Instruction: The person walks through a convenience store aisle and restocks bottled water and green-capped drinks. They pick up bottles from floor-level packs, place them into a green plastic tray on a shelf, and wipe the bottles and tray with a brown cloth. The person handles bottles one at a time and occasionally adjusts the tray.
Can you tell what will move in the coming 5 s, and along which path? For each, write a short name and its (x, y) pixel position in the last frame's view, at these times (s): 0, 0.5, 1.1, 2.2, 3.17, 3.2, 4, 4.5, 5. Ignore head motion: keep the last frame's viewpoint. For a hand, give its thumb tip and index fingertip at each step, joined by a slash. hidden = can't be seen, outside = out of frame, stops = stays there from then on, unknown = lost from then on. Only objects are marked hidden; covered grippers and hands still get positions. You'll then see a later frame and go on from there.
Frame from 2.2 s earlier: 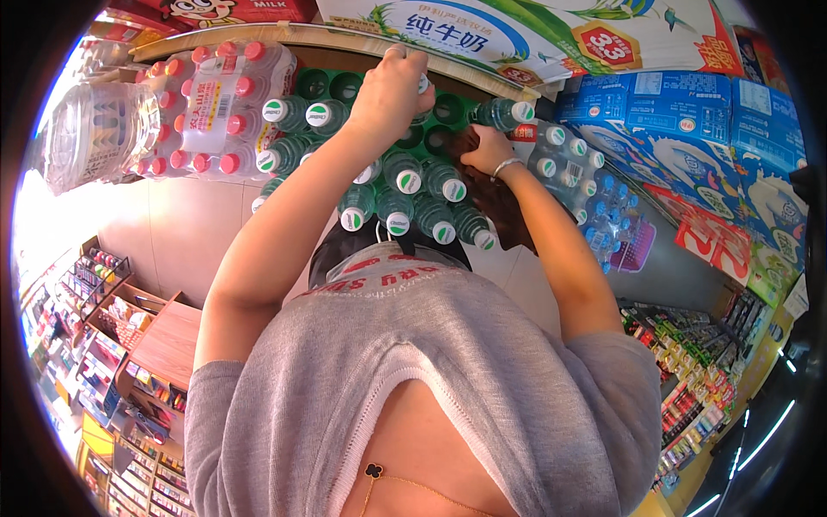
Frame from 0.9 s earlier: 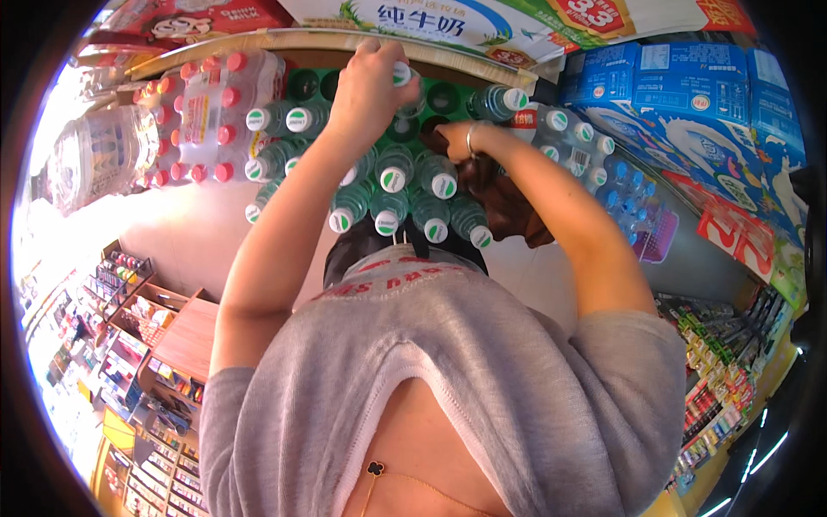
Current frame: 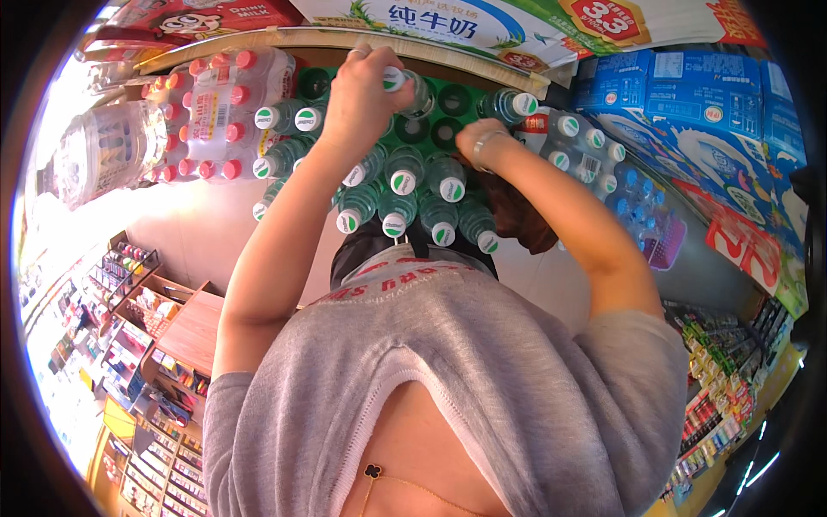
brown cloth: (517, 215) (585, 232) (585, 245) (492, 136) (576, 248) (579, 252) (583, 307) (569, 295) (481, 183)
green-label water bottle: (410, 90) (433, 111) (498, 141) hidden (458, 122) (468, 128) (501, 149) stops
green-label water bottle: (478, 226) (478, 226) (478, 226) (478, 226) (478, 226) (478, 226) (478, 226) (482, 292) (319, 330)
left hand: (407, 82)/(395, 68) (433, 111)/(427, 92) (496, 140)/(504, 125) (447, 90)/(442, 71) (460, 119)/(463, 100) (471, 127)/(475, 108) (489, 233)/(506, 197) (485, 295)/(505, 283) (293, 361)/(281, 353)
right hand: (480, 163)/(473, 153) (614, 249)/(615, 203) (609, 274)/(614, 217) (483, 152)/(483, 138) (614, 280)/(632, 247) (618, 291)/(636, 261) (634, 333)/(639, 304) (605, 303)/(589, 277) (481, 192)/(500, 174)

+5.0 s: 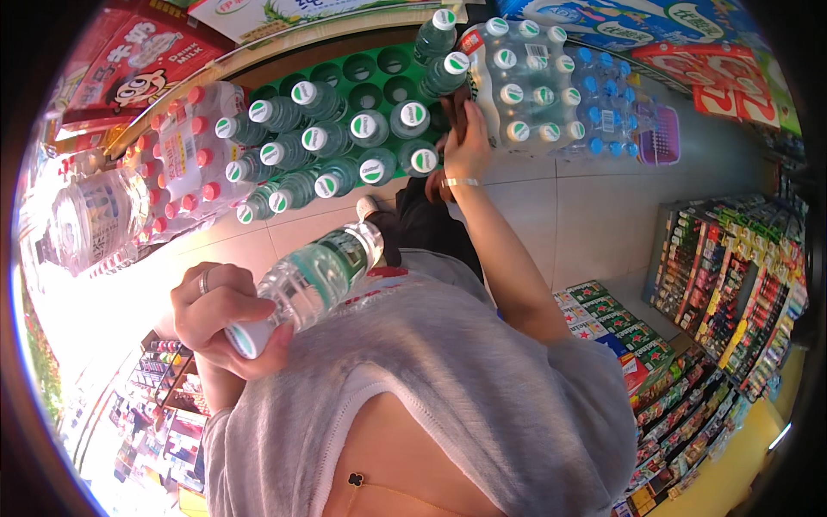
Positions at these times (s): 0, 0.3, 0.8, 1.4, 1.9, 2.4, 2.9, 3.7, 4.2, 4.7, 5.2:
brown cloth: (451, 123) (448, 124) (439, 122) (439, 120) (438, 116) (443, 189) (465, 204) (444, 188) (413, 154) (418, 156) (437, 224)
green-label water bottle: (310, 280) (292, 291) (333, 240) (346, 216) (339, 223) (387, 220) (482, 120) (453, 110) stops
green-label water bottle: (419, 156) (419, 156) (419, 156) (419, 156) (419, 156) (419, 156) (419, 156) (421, 172) (272, 146) (327, 179) (456, 162)
left hand: (287, 321)/(266, 307) (272, 324)/(253, 314) (308, 269)/(294, 254) (323, 242)/(311, 225) (318, 253)/(302, 237) (375, 243)/(358, 226) (485, 123)/(498, 103) (427, 186)/(428, 152) (205, 151)/(187, 175) (277, 171)/(248, 185) (469, 169)/(456, 148)
right hand: (455, 132)/(464, 106) (448, 146)/(435, 124) (434, 159)/(431, 132) (431, 127)/(438, 106) (441, 131)/(448, 107) (449, 211)/(456, 192) (478, 214)/(476, 194) (453, 179)/(452, 160) (407, 188)/(403, 159) (415, 189)/(404, 167) (455, 232)/(443, 222)

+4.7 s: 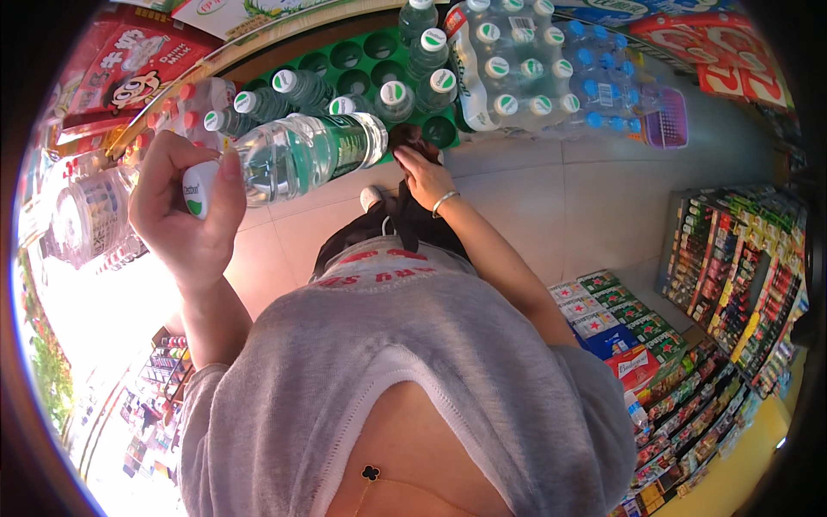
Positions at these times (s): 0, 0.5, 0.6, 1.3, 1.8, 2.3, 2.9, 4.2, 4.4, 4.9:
brown cloth: (411, 140) (433, 209) (429, 208) (427, 178) (392, 95) (401, 108) (410, 144) (407, 138) (403, 138) (414, 183)
green-label water bottle: (291, 155) (437, 137) (446, 135) stops
green-label water bottle: (395, 98) (395, 98) (395, 98) (393, 86) (247, 41) (233, 66) (262, 67) (392, 99) stops
green-label water bottle: (360, 149) (360, 149) (360, 149) (360, 149) (360, 149) (360, 149) (360, 149) hidden hidden (347, 163)
left hand: (234, 148)/(210, 164) (449, 143)/(432, 121) (457, 139)/(446, 116) (401, 80)/(394, 50) (218, 34)/(187, 52) (209, 63)/(175, 85) (257, 61)/(219, 72) (364, 170)/(368, 140) (360, 161)/(367, 138) (346, 178)/(336, 158)
right hand: (410, 174)/(398, 152) (453, 216)/(439, 207) (447, 218)/(434, 208) (427, 178)/(424, 163) (389, 102)/(396, 73) (399, 131)/(401, 112) (404, 165)/(403, 148) (399, 165)/(403, 139) (396, 159)/(401, 145) (421, 193)/(424, 172)

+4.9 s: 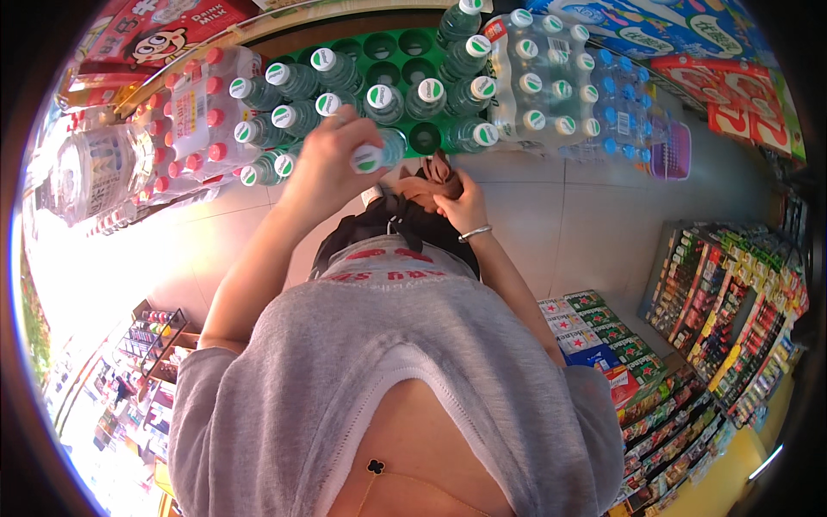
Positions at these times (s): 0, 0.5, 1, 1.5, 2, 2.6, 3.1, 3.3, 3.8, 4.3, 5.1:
brown cloth: (429, 182) (396, 144) (420, 142) (424, 143) (420, 139) (427, 131) (428, 219) (433, 235) (439, 214) (396, 163) (388, 110)
green-label water bottle: (380, 153) (293, 217) (287, 239) (300, 238) (351, 238) (356, 246) (385, 197) (425, 150) (433, 138) stops
green-label water bottle: (384, 102) (384, 102) (384, 102) (384, 102) (384, 102) (384, 102) (384, 102) (384, 102) (384, 102) (344, 64) (221, 146)
left hand: (375, 168)/(370, 145) (274, 238)/(239, 225) (276, 260)/(250, 247) (299, 258)/(272, 249) (351, 256)/(327, 247) (354, 268)/(329, 263) (391, 208)/(369, 197) (436, 157)/(423, 142) (385, 99)/(383, 59) (330, 74)/(299, 51) (194, 167)/(167, 162)
right hand: (435, 193)/(439, 173) (392, 180)/(378, 163) (417, 148)/(425, 136) (423, 155)/(439, 137) (411, 157)/(415, 144) (411, 154)/(415, 146) (448, 246)/(449, 233) (444, 253)/(444, 239) (444, 241)/(439, 226) (400, 162)/(399, 147) (385, 136)/(386, 110)

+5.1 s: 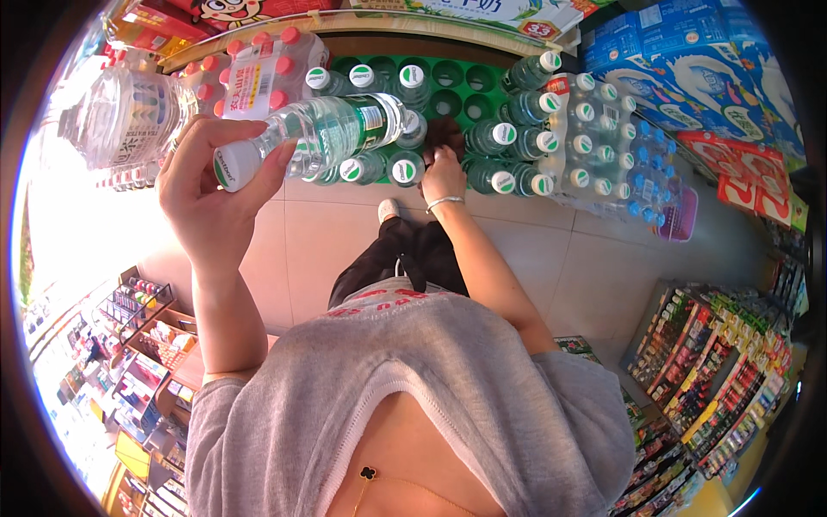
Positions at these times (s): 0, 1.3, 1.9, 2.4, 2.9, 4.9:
brown cloth: (442, 137) (446, 244) (433, 171) (407, 169) (402, 168) (452, 238)
green-label water bottle: (317, 134) (460, 132) (451, 133) stops
green-label water bottle: (406, 168) (406, 168) (395, 179) (257, 288) (312, 275) (449, 173)
left hand: (286, 147)/(256, 132) (453, 144)/(462, 111) (395, 185)/(373, 168) (234, 285)/(218, 299) (296, 279)/(275, 288) (371, 171)/(354, 147)
right hand: (434, 161)/(440, 136) (456, 258)/(449, 250) (427, 198)/(424, 176) (401, 194)/(396, 174) (407, 193)/(404, 164) (457, 263)/(452, 244)

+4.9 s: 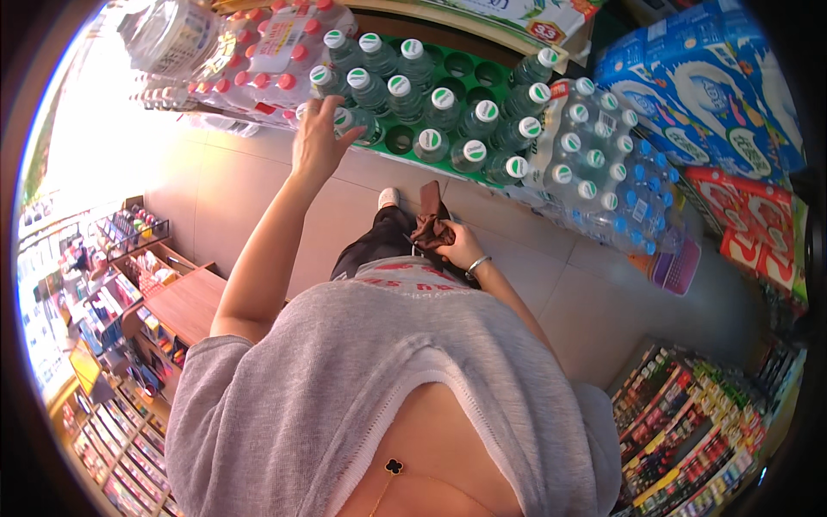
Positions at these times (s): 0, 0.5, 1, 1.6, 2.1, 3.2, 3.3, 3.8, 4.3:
brown cloth: (432, 221) (387, 149) (380, 150) (374, 213) (382, 224) (340, 124) (347, 122) (346, 190) (337, 143)
green-label water bottle: (357, 124) (268, 171) (250, 168) (355, 143) (394, 133) stops
green-label water bottle: (320, 117) (320, 117) (320, 117) (320, 117) hidden (253, 191) (257, 187) (263, 188) (256, 190)
left hand: (361, 126)/(349, 100) (239, 162)/(226, 163) (243, 169)/(235, 159) (355, 150)/(348, 133) (346, 125)/(346, 99) (246, 184)/(233, 186) (251, 181)/(237, 183) (259, 185)/(247, 183) (255, 187)/(243, 186)
right hand: (430, 246)/(431, 228) (382, 152)/(400, 129) (379, 170)/(386, 155) (376, 236)/(379, 220) (382, 237)/(384, 220) (331, 145)/(330, 117) (330, 138)/(335, 112) (348, 188)/(345, 171) (339, 151)/(340, 140)

